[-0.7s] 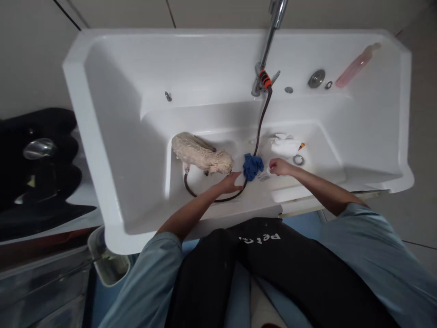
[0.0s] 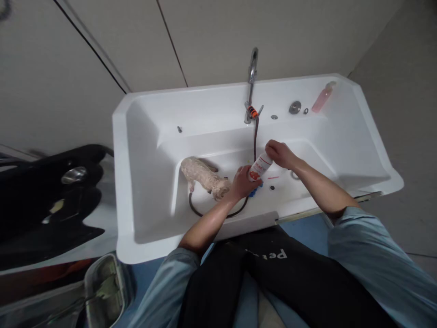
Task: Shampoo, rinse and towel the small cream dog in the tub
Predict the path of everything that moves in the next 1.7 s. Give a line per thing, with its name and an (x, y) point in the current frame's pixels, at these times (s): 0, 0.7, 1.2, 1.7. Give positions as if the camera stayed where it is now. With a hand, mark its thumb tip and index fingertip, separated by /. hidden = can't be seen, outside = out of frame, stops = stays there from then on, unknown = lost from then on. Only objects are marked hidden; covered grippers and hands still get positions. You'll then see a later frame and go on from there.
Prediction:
white shampoo bottle with orange label: (260, 166) (256, 171) (288, 172) (329, 154)
left hand: (258, 182)/(254, 170) (259, 191)/(251, 179) (289, 190)/(280, 177) (328, 170)/(316, 162)
right hand: (263, 149)/(267, 153) (254, 150)/(259, 150) (292, 151)/(291, 151) (336, 133)/(332, 134)

